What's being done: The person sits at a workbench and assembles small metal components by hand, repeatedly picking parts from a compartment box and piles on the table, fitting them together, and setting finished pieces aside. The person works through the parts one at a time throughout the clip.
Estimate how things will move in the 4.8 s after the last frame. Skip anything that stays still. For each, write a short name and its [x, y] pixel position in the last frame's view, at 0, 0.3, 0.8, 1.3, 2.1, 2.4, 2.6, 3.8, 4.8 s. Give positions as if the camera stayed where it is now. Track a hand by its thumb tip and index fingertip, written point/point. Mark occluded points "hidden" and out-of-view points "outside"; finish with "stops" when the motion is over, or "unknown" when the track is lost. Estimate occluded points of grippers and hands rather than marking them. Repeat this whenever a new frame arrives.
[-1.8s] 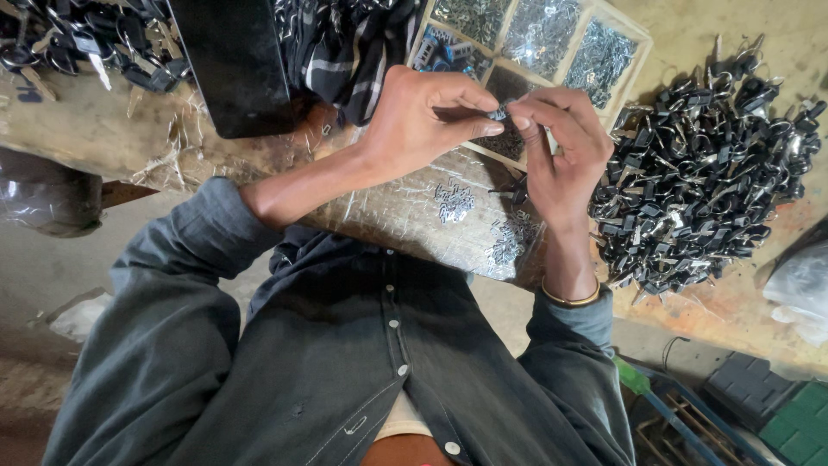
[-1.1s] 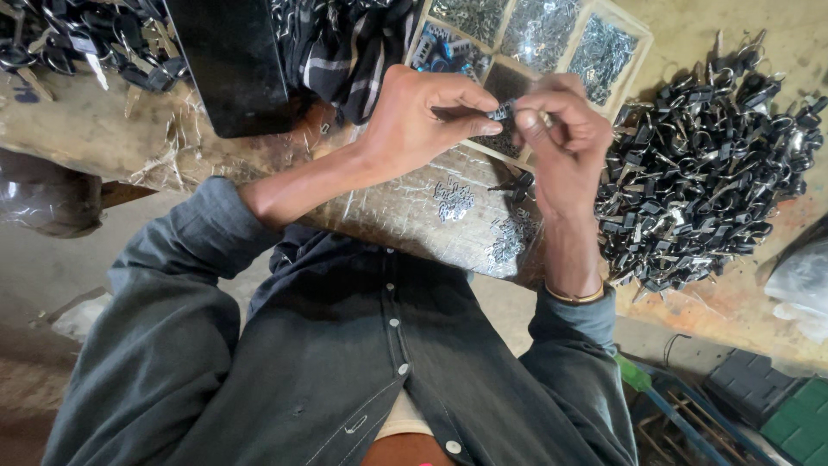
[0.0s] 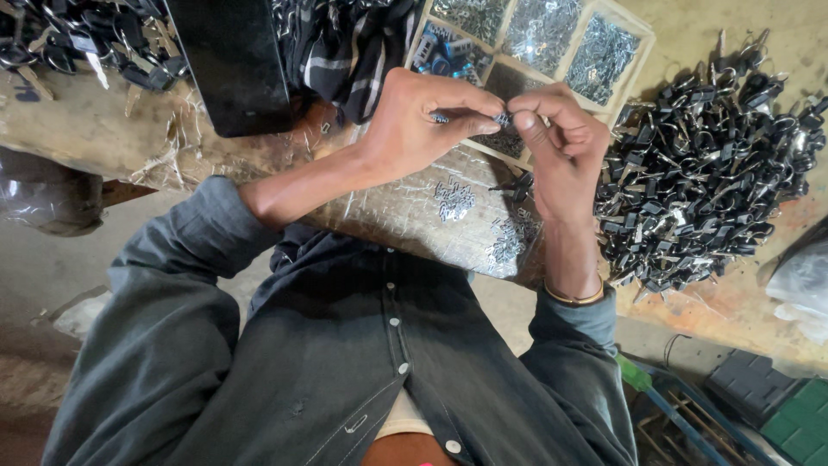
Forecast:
right hand: [514, 120]/[516, 106] [509, 122]/[511, 107] [521, 114]/[520, 95] [525, 101]/[538, 108] [522, 102]/[517, 97] [515, 106]/[511, 102] [511, 111]/[508, 105] [534, 103]/[541, 102] [526, 114]/[526, 100]

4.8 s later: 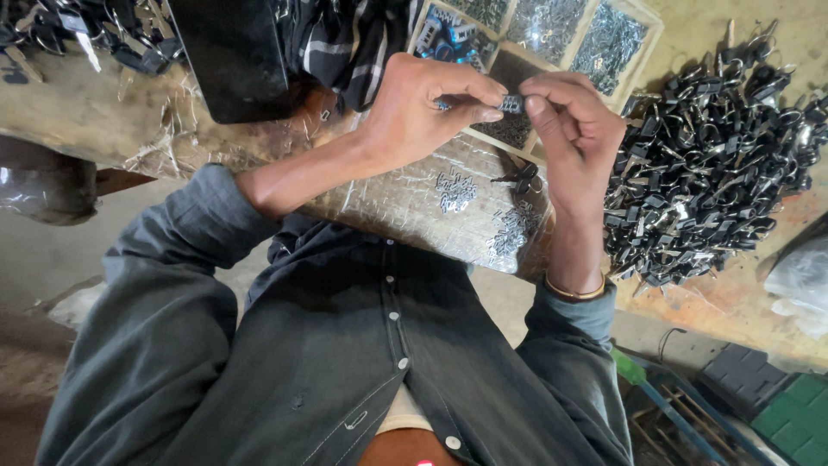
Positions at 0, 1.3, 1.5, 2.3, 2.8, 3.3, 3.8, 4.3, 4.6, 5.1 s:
blue-capped metal lock cylinder: [508, 104] [509, 106] [510, 109] [509, 107] [495, 114] [402, 208] [398, 239] [406, 236] stops
left hand: [495, 110]/[496, 96] [498, 114]/[498, 98] [499, 117]/[500, 101] [495, 112]/[497, 101] [479, 118]/[477, 103] [392, 216]/[393, 193] [389, 249]/[386, 232] [399, 245]/[395, 228] [402, 246]/[398, 229] [402, 246]/[402, 231]
right hand: [530, 104]/[530, 89] [527, 109]/[531, 94] [525, 109]/[528, 97] [554, 105]/[555, 87] [499, 208]/[512, 194] [420, 260]/[451, 227] [443, 259]/[442, 253] [435, 245]/[439, 242] [435, 240]/[442, 234] [432, 245]/[438, 224]

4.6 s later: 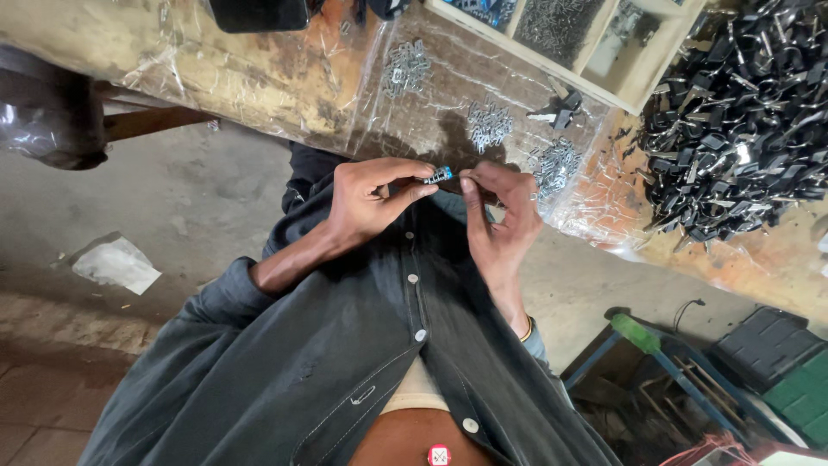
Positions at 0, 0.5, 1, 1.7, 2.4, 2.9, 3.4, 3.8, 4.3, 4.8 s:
blue-capped metal lock cylinder: [437, 176] [440, 175] [439, 176] [437, 172] [444, 174] [345, 131] [339, 126] [329, 126] [368, 144] [433, 169]
left hand: [429, 187]/[426, 167] [429, 188]/[430, 170] [429, 188]/[428, 171] [427, 185]/[424, 166] [427, 188]/[429, 173] [346, 151]/[331, 133] [338, 147]/[322, 128] [331, 145]/[311, 131] [365, 163]/[351, 147] [425, 183]/[421, 164]
right hand: [467, 180]/[475, 172] [462, 185]/[470, 161] [468, 189]/[484, 164] [461, 201]/[468, 189] [448, 188]/[461, 172] [374, 119]/[383, 65] [370, 141]/[377, 91] [346, 101]/[363, 44] [429, 188]/[423, 167] [461, 181]/[463, 172]

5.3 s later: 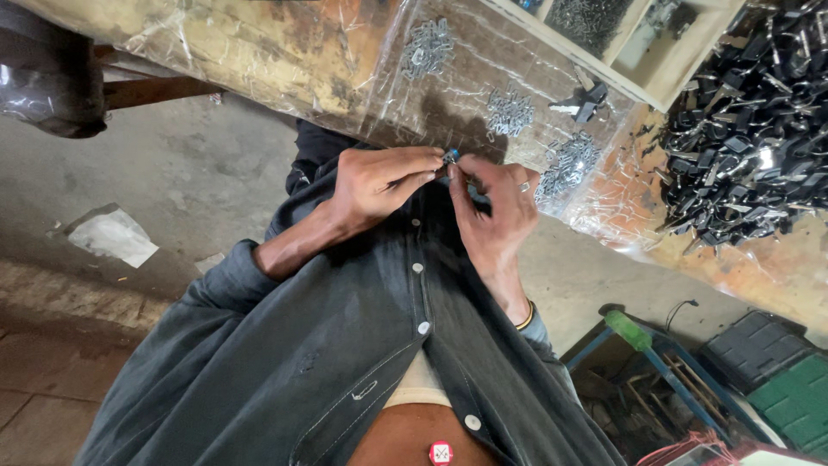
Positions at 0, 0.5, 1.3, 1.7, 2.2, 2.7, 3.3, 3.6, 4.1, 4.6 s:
blue-capped metal lock cylinder: [449, 158] [457, 172] [453, 169] [459, 166] [460, 166] [459, 168] [456, 169] [458, 167] [463, 165] [457, 171]
left hand: [432, 172]/[436, 158] [443, 188]/[445, 170] [439, 182]/[441, 163] [441, 180]/[444, 166] [436, 175]/[445, 172] [439, 177]/[443, 169] [445, 182]/[443, 163] [447, 181]/[445, 162] [448, 180]/[449, 163] [445, 183]/[444, 168]
right hand: [456, 174]/[465, 166] [457, 185]/[467, 176] [466, 200]/[479, 188] [461, 181]/[471, 175] [460, 183]/[469, 179] [469, 188]/[479, 179] [482, 200]/[488, 197] [475, 185]/[483, 179] [469, 178]/[482, 176] [516, 173]/[541, 151]

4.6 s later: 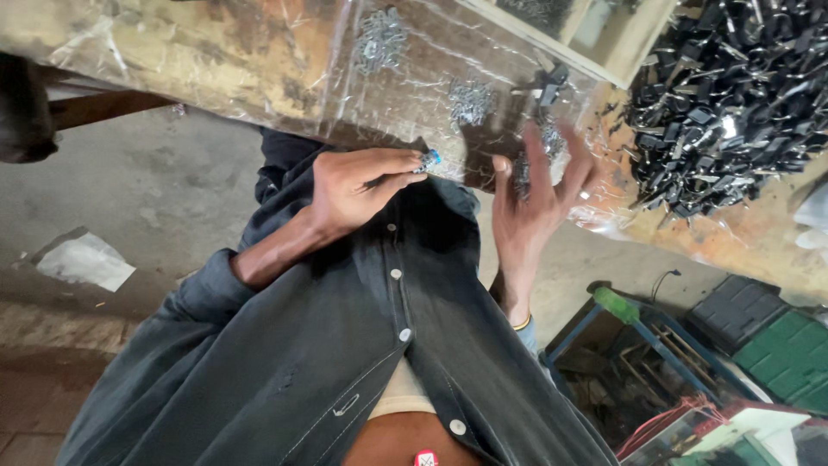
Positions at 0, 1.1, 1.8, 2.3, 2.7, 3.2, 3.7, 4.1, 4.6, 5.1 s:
blue-capped metal lock cylinder: [427, 162] [428, 157] [435, 166] [435, 169] [424, 165] [426, 156] [431, 162] [439, 158] [443, 157] [451, 166]
left hand: [416, 175]/[413, 160] [418, 173]/[415, 154] [406, 178]/[416, 170] [411, 179]/[417, 173] [411, 176]/[409, 160] [415, 169]/[411, 152] [407, 172]/[414, 159] [425, 166]/[425, 146] [438, 169]/[436, 147] [436, 175]/[439, 155]
right hand: [487, 159]/[510, 134] [451, 183]/[460, 179] [434, 186]/[446, 177] [432, 189]/[443, 180] [472, 195]/[486, 180] [435, 178]/[440, 171] [418, 180]/[436, 152] [442, 172]/[447, 139] [453, 163]/[455, 141] [456, 183]/[461, 147]

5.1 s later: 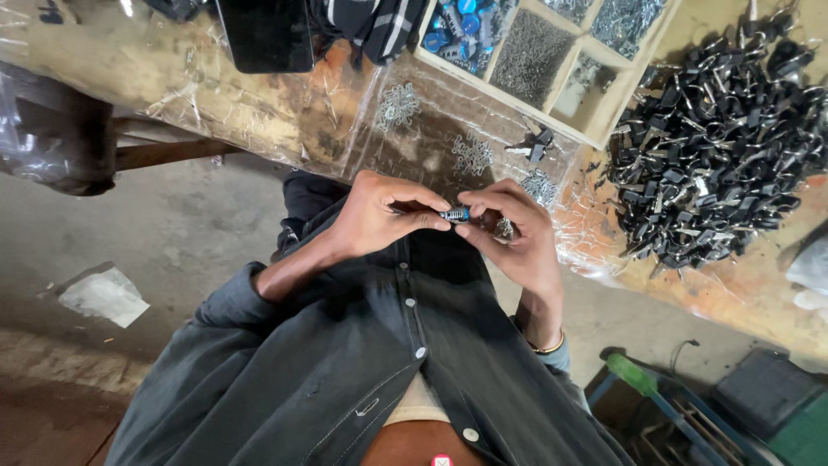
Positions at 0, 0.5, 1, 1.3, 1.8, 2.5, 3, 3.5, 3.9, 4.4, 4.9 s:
blue-capped metal lock cylinder: [454, 215] [433, 226] [435, 210] [421, 209] hidden hidden hidden hidden hidden hidden hidden
black-headed keys on a ring: [534, 145] [534, 145] [493, 215] [459, 214] [542, 208] [651, 199] [541, 149] [540, 142] [540, 136] [539, 129] [539, 129]
blue-capped metal lock cylinder: hidden hidden hidden hidden hidden hidden hidden hidden [484, 19] [567, 13] [552, 17]
left hand: [441, 222]/[444, 205] [426, 232]/[429, 226] [426, 203]/[396, 200] [412, 201]/[376, 199] [401, 289]/[390, 268] [447, 128]/[439, 116] outside outside outside outside outside
right hand: [458, 230]/[463, 199] [485, 206]/[489, 182] [490, 222]/[503, 207] [455, 221]/[455, 213] [608, 153]/[610, 134] [630, 173]/[636, 187] [532, 151]/[541, 137] [498, 92]/[510, 58] [478, 45]/[494, 0] [546, 27]/outside [535, 30]/outside

